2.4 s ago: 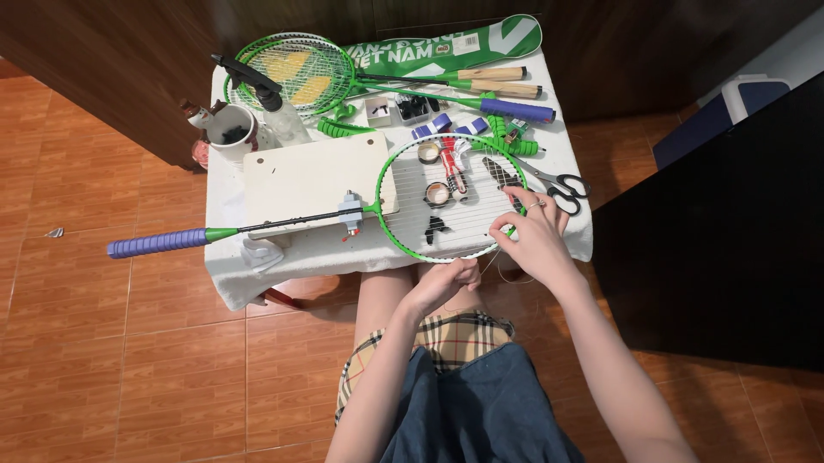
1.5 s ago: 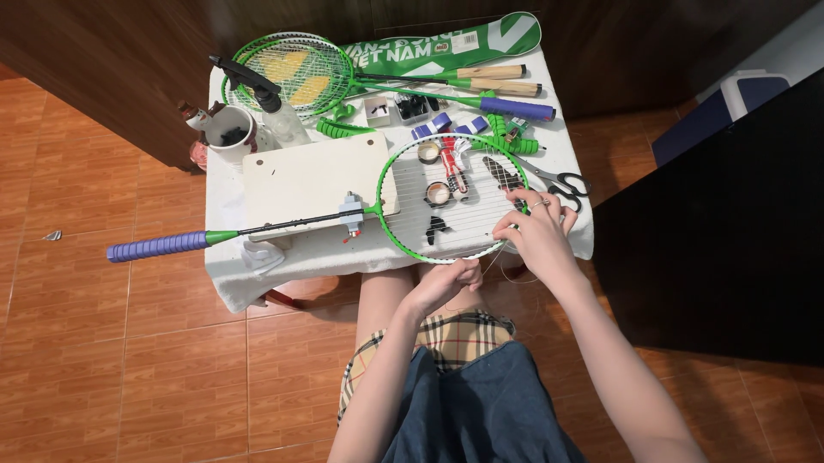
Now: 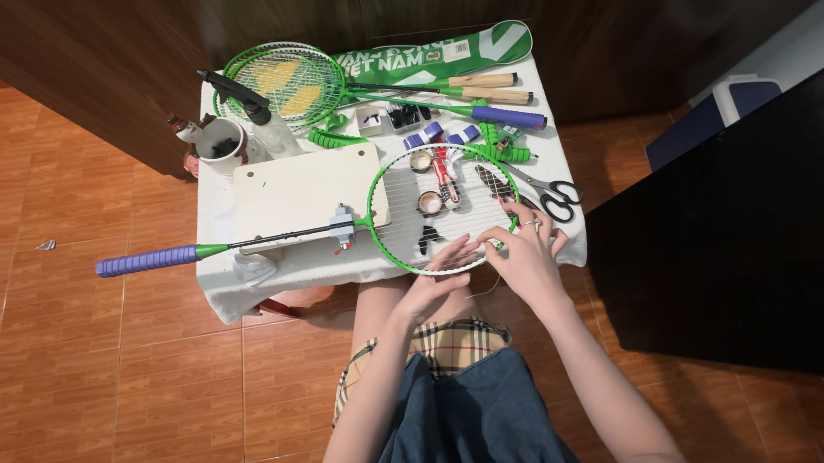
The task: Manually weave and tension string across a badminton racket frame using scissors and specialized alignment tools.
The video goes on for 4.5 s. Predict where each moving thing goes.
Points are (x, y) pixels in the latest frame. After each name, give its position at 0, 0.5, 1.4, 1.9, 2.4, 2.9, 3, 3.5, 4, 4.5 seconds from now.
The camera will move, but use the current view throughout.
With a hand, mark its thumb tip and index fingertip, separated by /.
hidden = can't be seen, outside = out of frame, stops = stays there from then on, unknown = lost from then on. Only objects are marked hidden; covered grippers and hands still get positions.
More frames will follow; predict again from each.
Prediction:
thin white racket string: (496, 275) (499, 267) (500, 267) (500, 269) (499, 264) (504, 260) (505, 261) (502, 258) (495, 260) (495, 261)
left hand: (467, 281)/(467, 236) (470, 275)/(472, 235) (465, 268)/(470, 227) (440, 254)/(465, 234) (433, 238)/(471, 225) (435, 223)/(488, 220) (435, 222)/(488, 220) (435, 222)/(486, 220) (436, 227)/(483, 224) (436, 230)/(482, 225)
right hand: (486, 250)/(483, 244) (487, 232)/(484, 226) (487, 233)/(494, 229) (484, 239)/(483, 235) (484, 225)/(482, 219) (488, 209)/(489, 211) (488, 205)/(489, 207) (486, 207)/(494, 199) (484, 226)/(483, 219) (481, 227)/(479, 221)

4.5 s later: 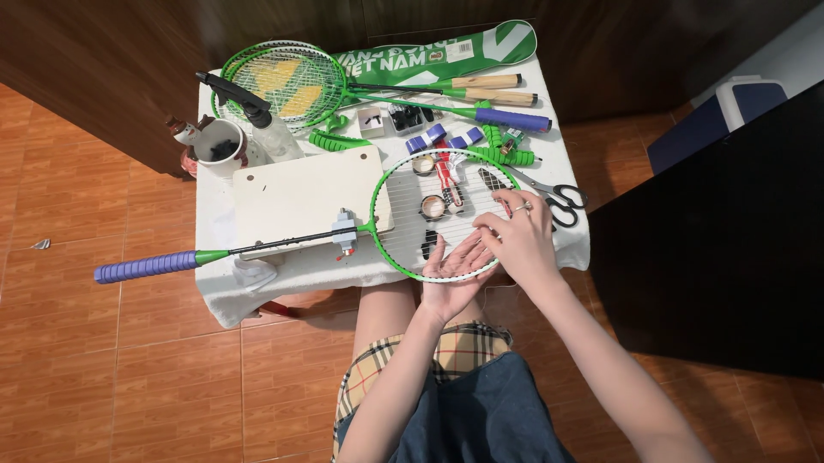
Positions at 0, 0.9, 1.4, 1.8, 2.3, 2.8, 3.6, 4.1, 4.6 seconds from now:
left hand: (437, 235)/(484, 230) (410, 237)/(462, 220) (410, 232)/(465, 217) (411, 226)/(466, 221) (414, 219)/(471, 211) (413, 223)/(471, 214) (415, 229)/(471, 218) (416, 227)/(466, 211) (420, 217)/(475, 209)
right hand: (483, 233)/(481, 227) (486, 234)/(477, 224) (482, 213)/(474, 205) (466, 225)/(467, 220) (487, 195)/(488, 194) (482, 219)/(490, 212) (477, 223)/(477, 217) (482, 214)/(479, 205) (477, 207)/(479, 200)

